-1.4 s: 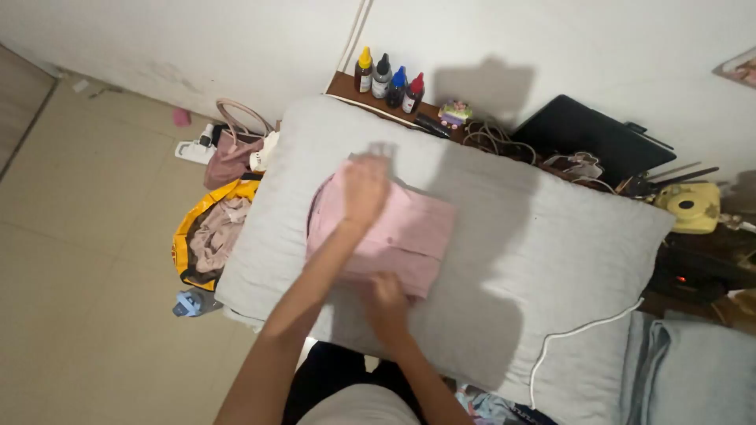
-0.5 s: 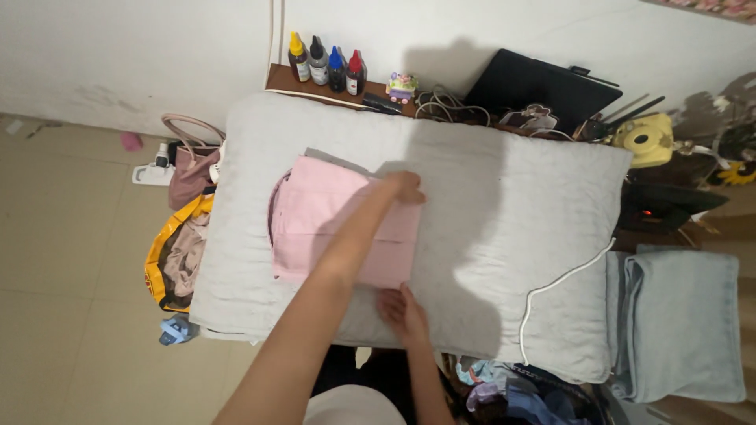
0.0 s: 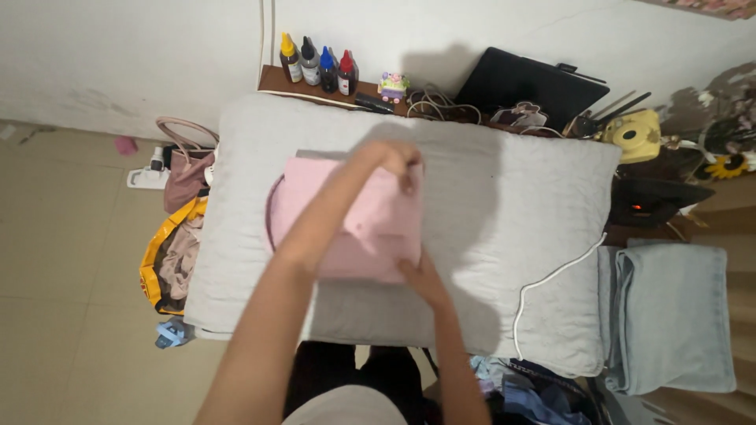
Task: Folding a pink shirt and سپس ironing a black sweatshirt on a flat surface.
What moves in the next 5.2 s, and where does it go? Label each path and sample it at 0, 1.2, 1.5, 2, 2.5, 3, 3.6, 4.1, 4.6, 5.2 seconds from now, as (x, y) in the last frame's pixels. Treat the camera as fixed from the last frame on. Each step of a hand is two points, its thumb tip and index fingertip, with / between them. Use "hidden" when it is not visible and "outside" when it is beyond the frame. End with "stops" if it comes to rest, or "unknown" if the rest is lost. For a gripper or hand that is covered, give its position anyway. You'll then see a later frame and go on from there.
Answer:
pink collared shirt: (352, 220) (398, 225) (393, 227) (403, 223) (559, 258) (714, 325) (707, 297) (709, 308) (712, 315) (712, 315)
left hand: (414, 191)/(427, 171) (352, 298)/(355, 292) (341, 206)/(335, 227) (367, 204)/(372, 186) (490, 245)/(501, 240) (630, 294)/(638, 279) (661, 269)/(654, 237) (643, 341)/(659, 314) outside outside/(570, 415)
right hand: (398, 257)/(410, 242) (413, 298)/(401, 275) (464, 236)/(470, 224) (449, 216)/(448, 199) (603, 288)/(609, 267) outside (719, 293)/(751, 275) (683, 347)/(717, 335) outside/(599, 420) outside

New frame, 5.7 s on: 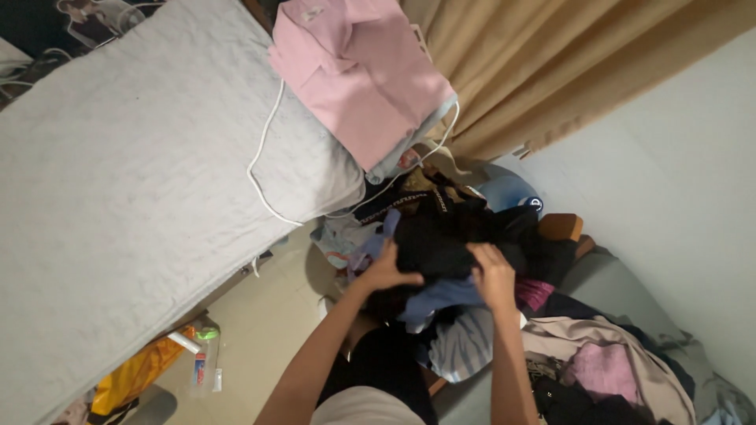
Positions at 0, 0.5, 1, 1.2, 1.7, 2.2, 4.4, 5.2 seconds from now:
black sweatshirt: (439, 250) (462, 218) (448, 229) (444, 237) (435, 243) (447, 274) (31, 230) (61, 242)
left hand: (421, 274)/(402, 231) (415, 238)/(412, 209) (406, 250)/(402, 217) (397, 269)/(389, 215) (435, 298)/(440, 270) (465, 320)/(479, 309) outside (7, 313)/outside
right hand: (473, 271)/(466, 246) (500, 225)/(508, 214) (494, 240)/(498, 221) (501, 249)/(505, 225) (446, 218)/(455, 211) (436, 275)/(452, 255) (202, 137)/(199, 115) (136, 215)/(104, 194)

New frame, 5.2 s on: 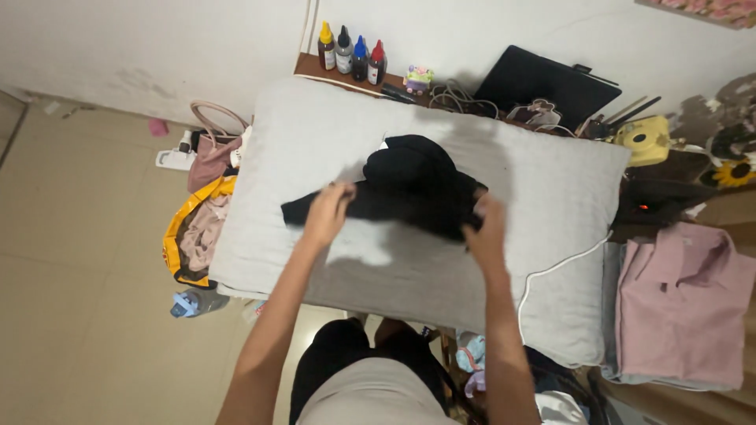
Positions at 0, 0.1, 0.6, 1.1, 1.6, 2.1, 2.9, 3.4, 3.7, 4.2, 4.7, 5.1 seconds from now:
black sweatshirt: (404, 189) (411, 182) (374, 225) (358, 230) (351, 229) (368, 227) (420, 221) (420, 223) (433, 229) (435, 224) (429, 217) (435, 192)
left hand: (345, 201)/(351, 191) (350, 184)/(358, 173) (308, 225)/(319, 208) (411, 221)/(409, 217) (398, 210)/(396, 220) (433, 217)/(438, 201) (422, 213)/(425, 210) (382, 197)/(355, 173) (433, 217)/(440, 169) (436, 197)/(443, 192) (389, 190)/(401, 181) (364, 167)/(361, 157)
right hand: (466, 228)/(476, 206) (486, 214)/(497, 186) (411, 284)/(400, 277) (435, 194)/(436, 187) (416, 223)/(417, 225) (492, 256)/(489, 246) (439, 219)/(440, 210) (433, 207)/(441, 194) (437, 208)/(446, 186) (450, 206)/(453, 190) (488, 207)/(492, 224) (484, 174)/(481, 174)

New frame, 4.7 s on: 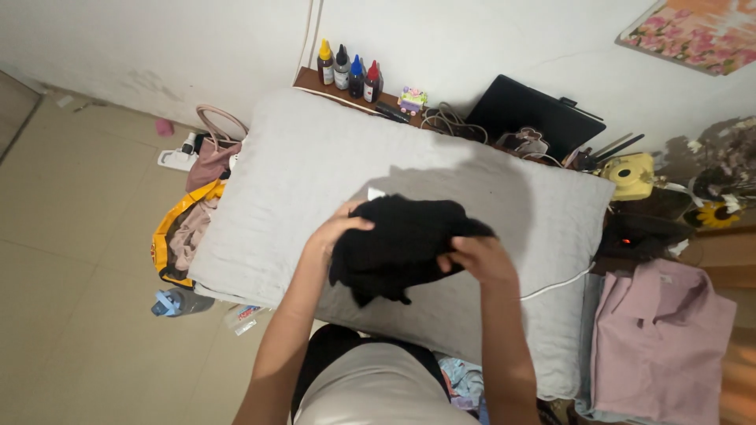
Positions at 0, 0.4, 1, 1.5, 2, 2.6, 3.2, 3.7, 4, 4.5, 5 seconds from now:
black sweatshirt: (402, 242) (407, 218) (438, 243) (426, 231) (404, 223) (388, 231) (385, 241) (388, 239) (393, 239) (401, 242) (394, 234)
left hand: (365, 212)/(379, 203) (341, 187)/(339, 178) (420, 217)/(416, 203) (331, 179)/(345, 181) (338, 181)/(351, 184) (313, 202)/(304, 194) (348, 276)/(347, 271) (381, 238)/(377, 231) (378, 238)/(375, 233) (395, 222)/(388, 223) (396, 233)/(364, 207)
right hand: (459, 237)/(462, 254) (454, 205)/(452, 204) (476, 198)/(480, 191) (498, 228)/(497, 214) (392, 261)/(396, 240) (437, 270)/(438, 259) (406, 254)/(438, 226) (409, 239)/(411, 239) (442, 216)/(439, 221) (434, 216)/(437, 215) (414, 245)/(408, 253)

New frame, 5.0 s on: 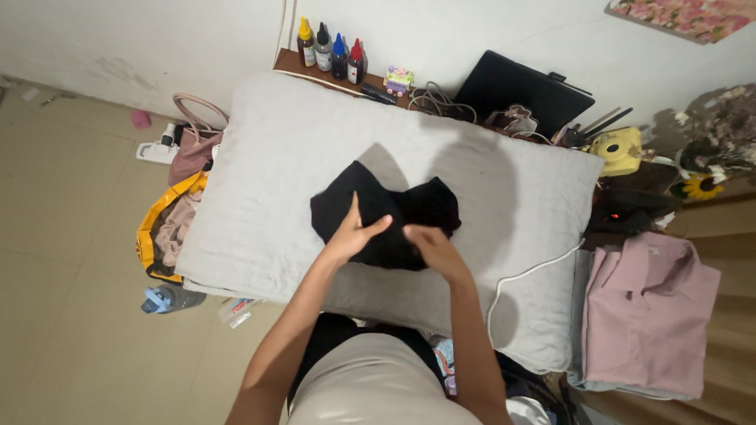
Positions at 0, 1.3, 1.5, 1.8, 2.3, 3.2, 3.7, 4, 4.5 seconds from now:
black sweatshirt: (387, 218) (391, 192) (404, 161) (410, 210) (410, 214) (411, 217) (413, 216) (414, 215) (416, 205)
left hand: (389, 218)/(355, 193) (350, 182)/(324, 132) (372, 173)/(346, 112) (370, 250)/(380, 224) (352, 214)/(332, 192) (319, 184)/(323, 184) (367, 201)/(370, 195) (399, 218)/(402, 204) (394, 172)/(402, 161)
right hand: (409, 229)/(402, 238) (453, 177)/(490, 140) (505, 170)/(565, 126) (518, 250)/(526, 238) (379, 261)/(391, 230) (467, 207)/(460, 212) (450, 242)/(455, 234) (431, 253)/(438, 233) (478, 213)/(481, 205)

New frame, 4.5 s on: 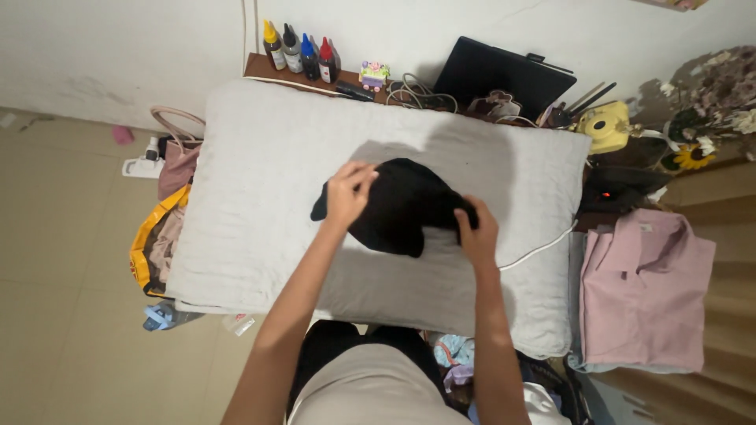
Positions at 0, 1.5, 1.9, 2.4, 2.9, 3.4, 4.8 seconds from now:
black sweatshirt: (399, 207) (393, 185) (381, 190) (473, 169) (422, 171) (388, 190) (385, 195)
left hand: (373, 175)/(380, 164) (343, 100)/(337, 108) (326, 111)/(324, 102) (451, 148)/(458, 140) (334, 167)/(359, 154) (313, 228)/(304, 230) (287, 223)/(288, 220)
right hand: (463, 208)/(465, 200) (473, 142)/(480, 134) (458, 157)/(468, 132) (644, 86)/(641, 65) (404, 49)/(416, 41) (444, 228)/(457, 221) (457, 250)/(462, 263)

